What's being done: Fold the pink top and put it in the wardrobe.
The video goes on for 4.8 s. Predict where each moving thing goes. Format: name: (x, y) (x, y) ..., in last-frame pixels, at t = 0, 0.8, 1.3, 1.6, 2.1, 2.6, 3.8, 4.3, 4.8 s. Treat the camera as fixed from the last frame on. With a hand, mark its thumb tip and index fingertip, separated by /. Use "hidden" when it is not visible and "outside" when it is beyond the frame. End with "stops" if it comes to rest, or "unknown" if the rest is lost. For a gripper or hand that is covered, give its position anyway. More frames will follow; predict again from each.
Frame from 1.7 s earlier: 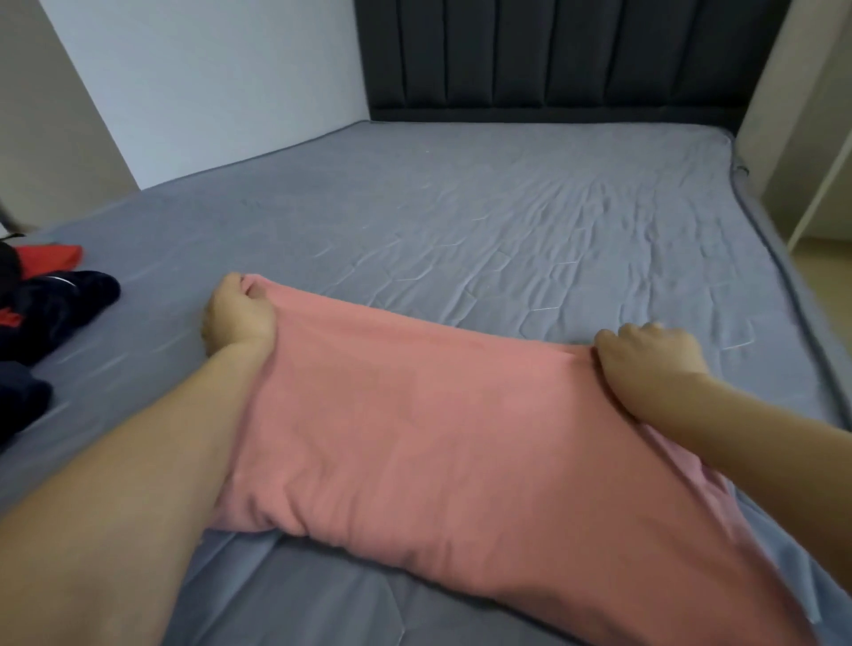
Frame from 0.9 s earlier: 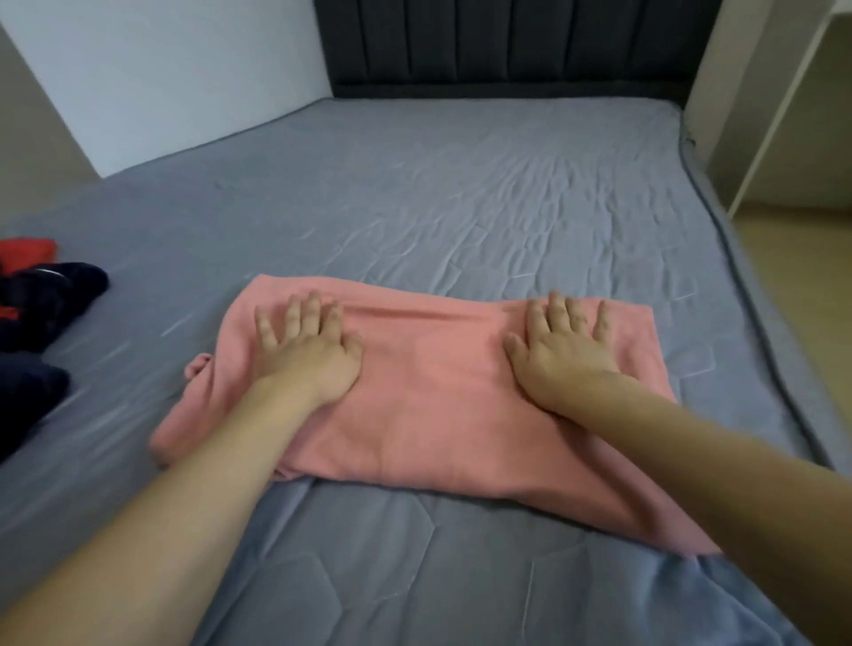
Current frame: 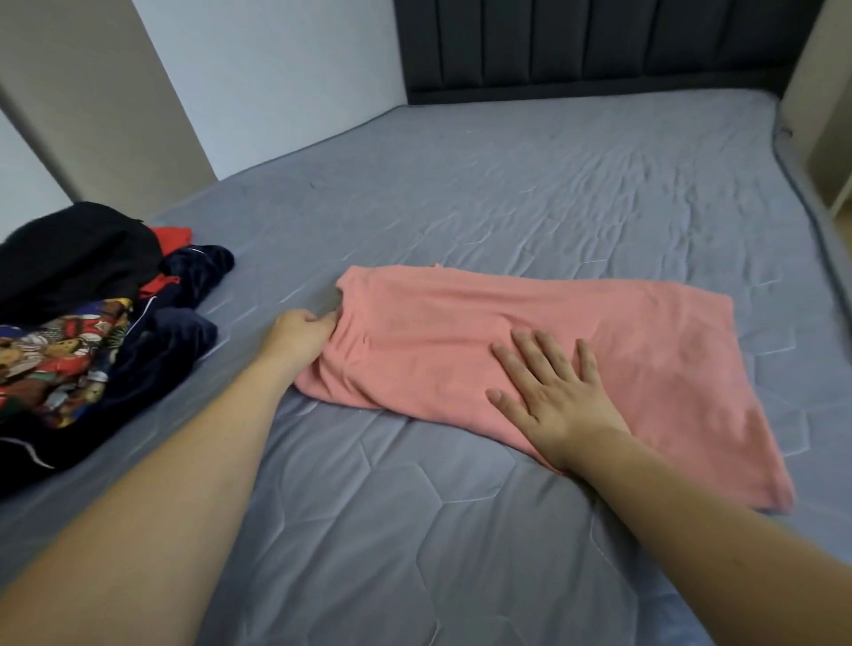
pink top: (532, 357) (534, 358) (474, 371) (470, 388) (468, 380) (509, 254) outside (603, 479) (545, 482)
left hand: (338, 305)/(326, 334) (420, 349)/(400, 321) (313, 337)/(308, 349) (328, 330)/(296, 363) (308, 371)/(309, 351) (234, 131)/(230, 127) unknown
right hand: (500, 392)/(499, 337) (508, 370)/(516, 325) (389, 289)/(407, 295) (390, 274)/(395, 264) (373, 275)/(387, 287) outside/(420, 3) unknown

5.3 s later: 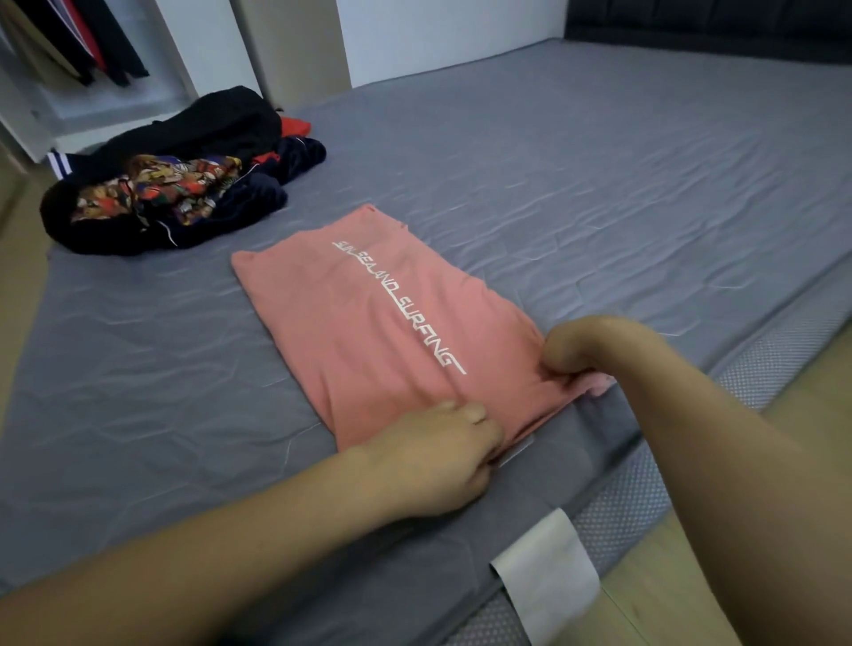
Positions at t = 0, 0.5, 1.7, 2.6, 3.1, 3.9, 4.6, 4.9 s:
pink top: (399, 340) (402, 344) (346, 289) (331, 284) (344, 283) (340, 286) (353, 286) (263, 158)
left hand: (489, 464)/(483, 437) (418, 472)/(428, 472) (240, 266)/(234, 273) (260, 320)/(256, 332) (332, 283)/(297, 277) (252, 225)/(249, 252) (292, 267)/(280, 268) (182, 151)/(191, 161)
right hand: (543, 369)/(560, 386) (544, 342)/(520, 304) (374, 215)/(384, 219) (383, 219)/(398, 219) (381, 219)/(398, 223) (377, 204)/(388, 218) (364, 198)/(376, 220) (299, 47)/(289, 57)

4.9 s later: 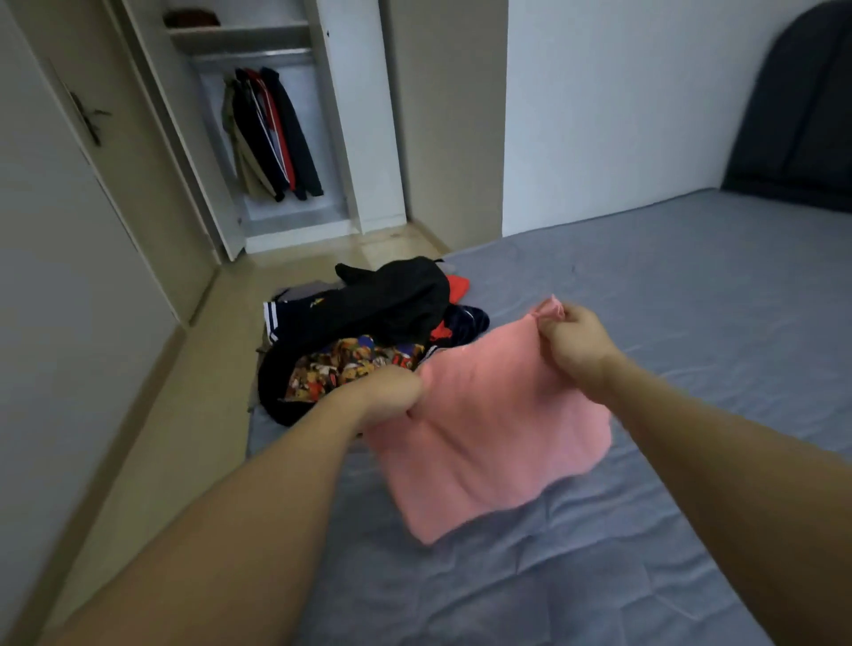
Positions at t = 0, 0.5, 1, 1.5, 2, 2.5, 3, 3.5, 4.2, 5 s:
pink top: (493, 426) hidden hidden hidden outside outside outside outside outside (253, 36)

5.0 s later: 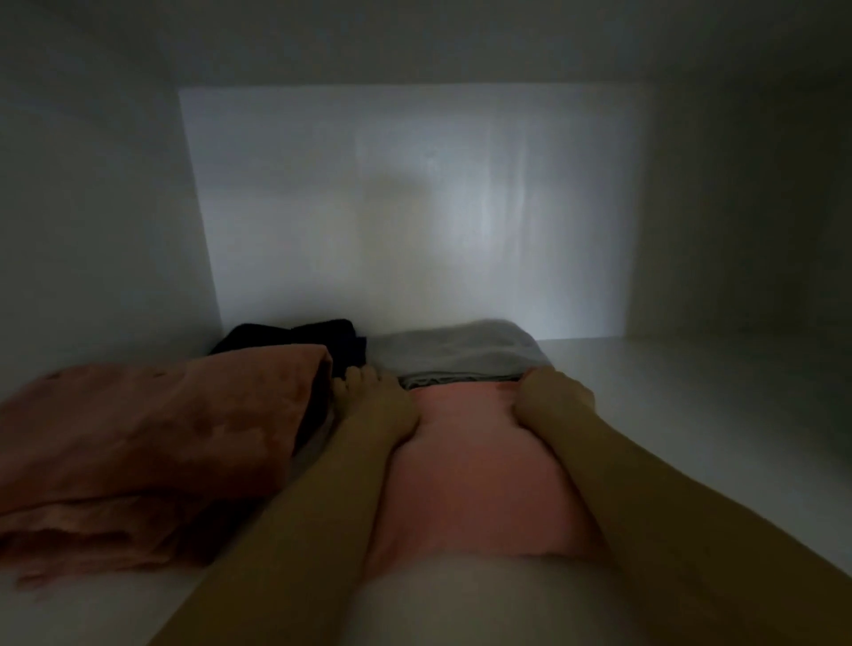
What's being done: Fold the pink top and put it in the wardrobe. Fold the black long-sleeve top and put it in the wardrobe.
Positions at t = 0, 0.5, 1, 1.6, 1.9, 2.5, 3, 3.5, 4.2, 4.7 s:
left hand: (393, 399)/(380, 377) (387, 396)/(374, 375) (451, 344)/(439, 323) outside unknown
right hand: (528, 399)/(530, 394) (530, 398)/(531, 389) (602, 355)/(627, 336) unknown

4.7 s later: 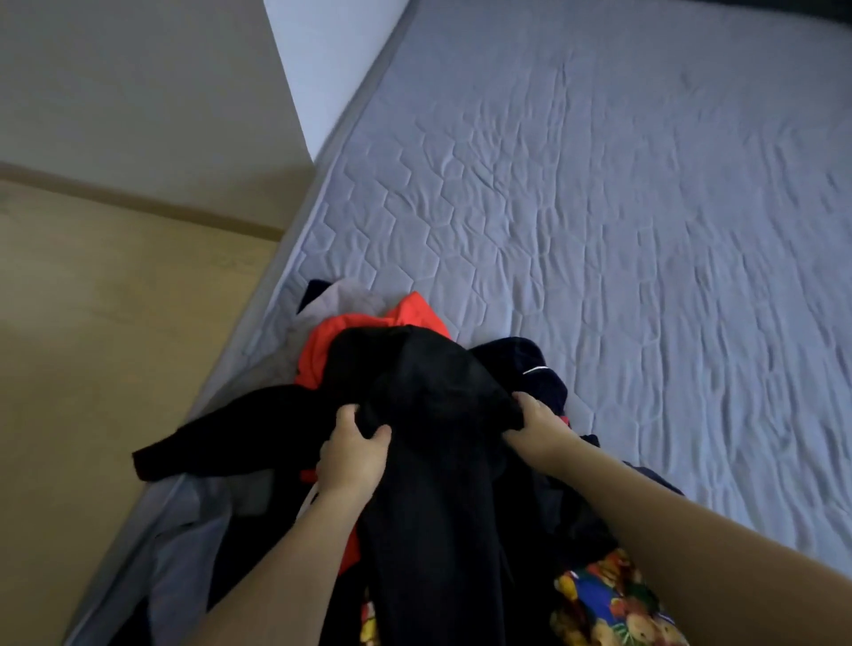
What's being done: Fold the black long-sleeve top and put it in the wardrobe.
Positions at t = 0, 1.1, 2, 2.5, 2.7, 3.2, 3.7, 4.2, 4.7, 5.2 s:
black long-sleeve top with teddy bear print: (439, 493) hidden hidden hidden hidden outside outside (803, 584) (798, 609) (827, 570)

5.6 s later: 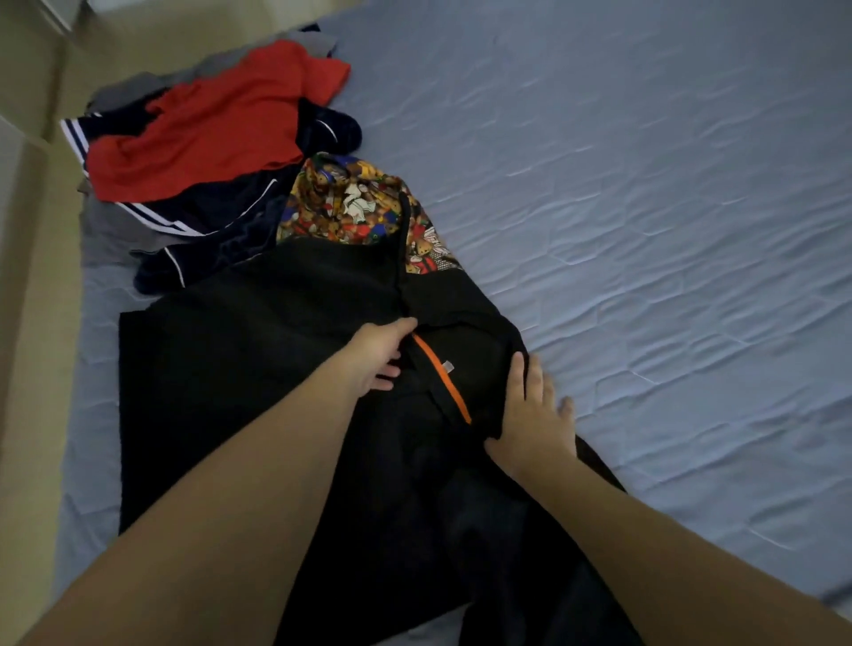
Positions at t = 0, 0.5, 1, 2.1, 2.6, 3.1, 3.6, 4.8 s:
black long-sleeve top with teddy bear print: (359, 426) (474, 393) outside hidden (448, 346) (447, 354) (457, 371) (545, 420)
left hand: (417, 321)/(403, 334) (545, 142)/(530, 129) outside unknown
right hand: (480, 434)/(521, 351) (675, 284)/(655, 230) outside unknown

